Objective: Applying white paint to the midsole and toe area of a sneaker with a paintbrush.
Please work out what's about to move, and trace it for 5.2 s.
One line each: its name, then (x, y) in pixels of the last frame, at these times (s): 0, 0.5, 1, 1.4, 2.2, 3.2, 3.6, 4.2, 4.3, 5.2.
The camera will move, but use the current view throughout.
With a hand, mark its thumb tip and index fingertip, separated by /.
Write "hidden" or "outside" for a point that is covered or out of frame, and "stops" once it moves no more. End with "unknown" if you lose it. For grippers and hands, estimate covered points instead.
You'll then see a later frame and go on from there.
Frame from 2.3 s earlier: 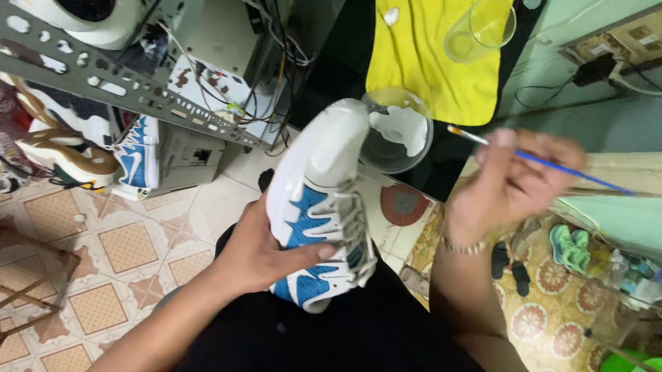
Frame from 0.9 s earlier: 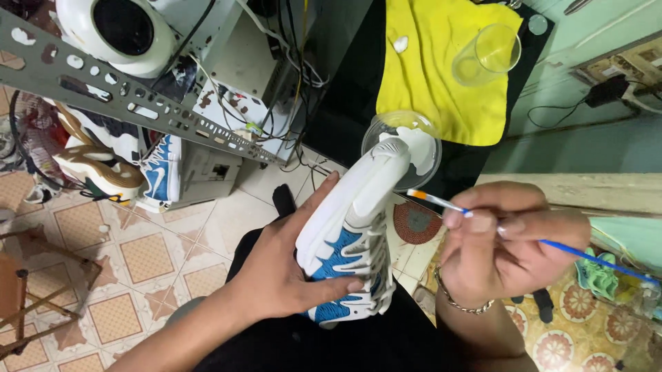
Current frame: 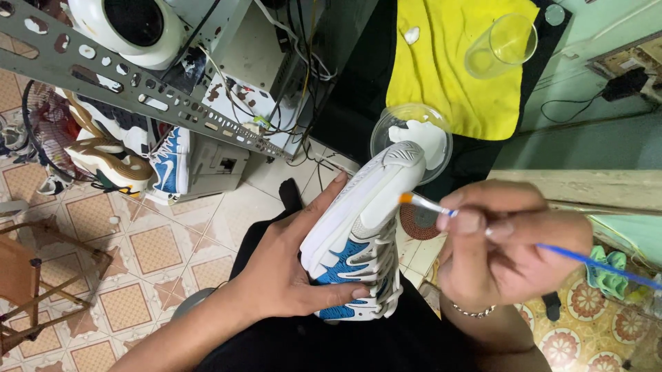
blue-handled paintbrush: (530, 242) (529, 254) (533, 246) (539, 255) (533, 260) (537, 261) (527, 277) (529, 278) (535, 256) (542, 229)
right hand: (472, 209)/(518, 220) (477, 210)/(521, 225) (479, 210)/(520, 228) (479, 217)/(525, 234) (480, 223)/(531, 238) (468, 221)/(522, 235) (467, 222)/(523, 238) (464, 219)/(528, 237) (471, 211)/(528, 230) (497, 186)/(547, 214)

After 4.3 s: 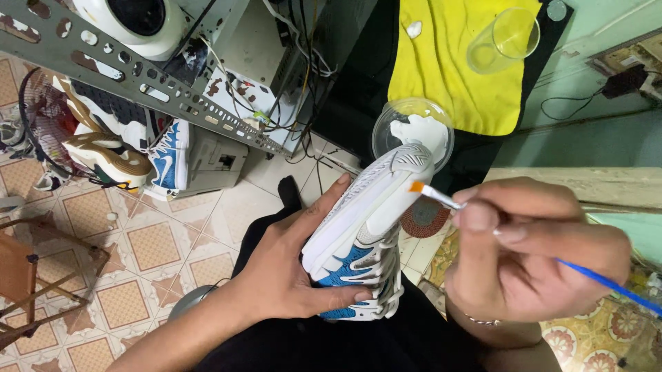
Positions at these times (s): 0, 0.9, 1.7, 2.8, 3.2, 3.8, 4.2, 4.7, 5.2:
white and blue sneaker: (360, 236) (357, 235) (355, 235) (297, 207) (320, 215) (359, 271) (379, 220) (256, 233) (260, 231)
blue-handled paintbrush: (538, 250) (545, 223) (534, 226) (483, 240) (452, 259) (525, 233) (541, 228) (515, 190) (503, 164)
left hand: (360, 298)/(342, 176) (359, 296)/(340, 174) (359, 294)/(339, 175) (290, 235)/(294, 184) (330, 275)/(316, 204) (176, 279)/(321, 229) (278, 246)/(314, 245) (187, 274)/(284, 227) (201, 278)/(281, 232)
right hand: (473, 206)/(531, 224) (499, 181)/(549, 208) (476, 189)/(526, 212) (492, 245)/(487, 221) (374, 277)/(403, 241) (445, 228)/(464, 218) (487, 226)/(497, 189) (520, 189)/(523, 188) (488, 155)/(500, 156)

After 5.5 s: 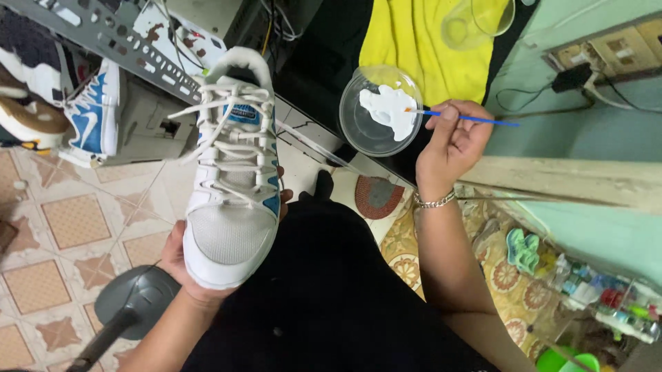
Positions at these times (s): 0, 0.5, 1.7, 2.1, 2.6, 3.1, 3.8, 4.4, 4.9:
white and blue sneaker: (234, 167) (253, 177) (242, 165) (237, 172) (238, 175) (238, 177) (237, 177) stops
blue-handled paintbrush: (461, 117) (471, 124) (400, 276) (382, 289) (383, 292) (382, 293) (378, 293) (381, 293) (383, 288)
left hand: (173, 223)/(248, 178) (207, 235)/(257, 189) (222, 247)/(223, 158) (220, 252)/(222, 160) (219, 255)/(218, 159) (228, 255)/(209, 163) (232, 250)/(209, 165) (228, 250)/(208, 166) (219, 249)/(210, 166)
right hand: (448, 107)/(457, 107) (471, 118)/(476, 109) (367, 262)/(405, 256) (344, 275)/(384, 269) (349, 280)/(386, 272) (353, 279)/(389, 280) (345, 279)/(375, 280) (349, 280)/(379, 280) (349, 276)/(384, 274)

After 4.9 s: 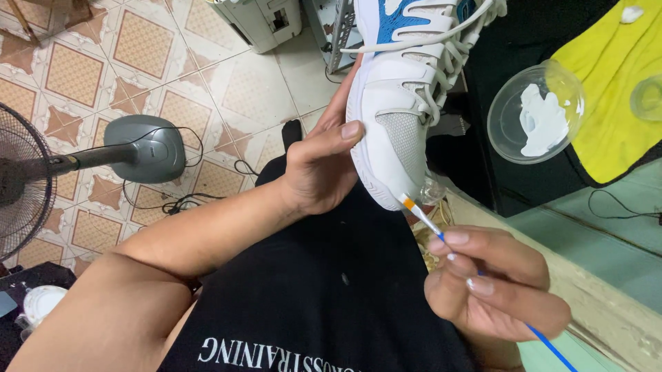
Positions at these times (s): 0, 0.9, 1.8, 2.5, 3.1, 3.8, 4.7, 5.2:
blue-handled paintbrush: (490, 286) (498, 283) (499, 286) (486, 285) (488, 290) (510, 291) (503, 290) (502, 296)
left hand: (354, 133)/(373, 51) (343, 123)/(382, 67) (338, 118)/(384, 88) (331, 120)/(385, 109) (332, 117)/(385, 107) (342, 158)/(368, 55) (341, 163)/(363, 55) (345, 163)/(363, 54)
right hand: (455, 251)/(501, 275) (453, 248)/(503, 266) (452, 249)/(505, 268) (440, 254)/(493, 267) (433, 256)/(478, 271) (473, 253)/(522, 270) (467, 253)/(517, 270) (455, 254)/(509, 271)

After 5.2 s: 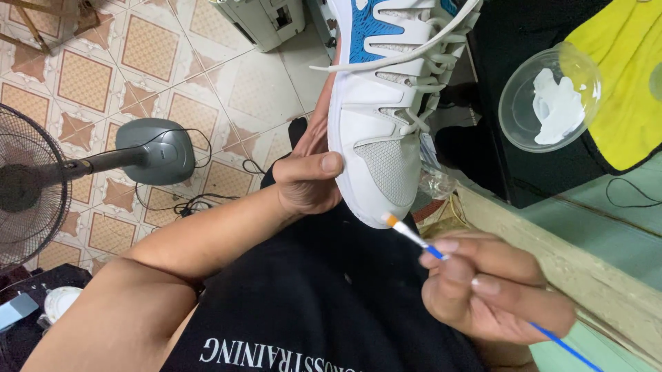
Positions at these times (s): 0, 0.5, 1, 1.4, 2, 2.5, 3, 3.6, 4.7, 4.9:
white and blue sneaker: (389, 81) (385, 80) (385, 80) (373, 78) (375, 78) (391, 68) (403, 76) (405, 78) (412, 79) (413, 81)
blue-handled paintbrush: (496, 296) (508, 291) (538, 277) (625, 172) (604, 165) (536, 275) (456, 266) (462, 274) (459, 277) (457, 277)
left hand: (333, 165)/(351, 54) (329, 161)/(352, 59) (316, 143)/(363, 80) (313, 103)/(378, 90) (318, 89)/(392, 86) (320, 100)/(386, 79) (325, 104)/(396, 95) (322, 106)/(394, 103) (325, 106)/(395, 99) (328, 108)/(394, 103)
right hand: (449, 254)/(503, 269) (455, 242)/(505, 262) (504, 234)/(544, 252) (618, 150)/(632, 163) (592, 142)/(604, 152) (536, 238)/(563, 252) (410, 229)/(456, 238) (412, 230)/(460, 243) (412, 237)/(458, 251) (408, 239)/(458, 252)

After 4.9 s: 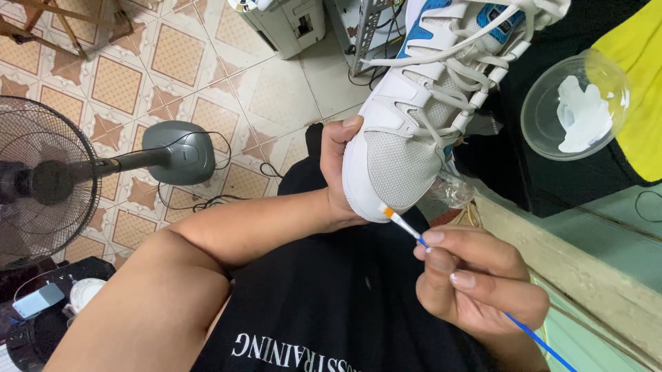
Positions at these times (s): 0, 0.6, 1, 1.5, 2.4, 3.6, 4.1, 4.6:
white and blue sneaker: (438, 93) (438, 95) (440, 97) (433, 92) (423, 91) (417, 90) (408, 90) (344, 83)
blue-handled paintbrush: (481, 290) (467, 294) (468, 301) (473, 297) (472, 290) (472, 275) (472, 270) (563, 241)
left hand: (351, 117)/(417, 114) (352, 124)/(411, 118) (350, 127)/(410, 122) (348, 120)/(410, 113) (346, 115)/(411, 111) (346, 112)/(416, 101) (343, 113)/(409, 102) (302, 100)/(353, 86)
right hand: (431, 251)/(483, 265) (419, 255)/(468, 273) (418, 261)/(465, 276) (424, 259)/(471, 274) (425, 254)/(470, 267) (419, 238)/(463, 245) (422, 230)/(463, 241) (553, 211)/(575, 224)

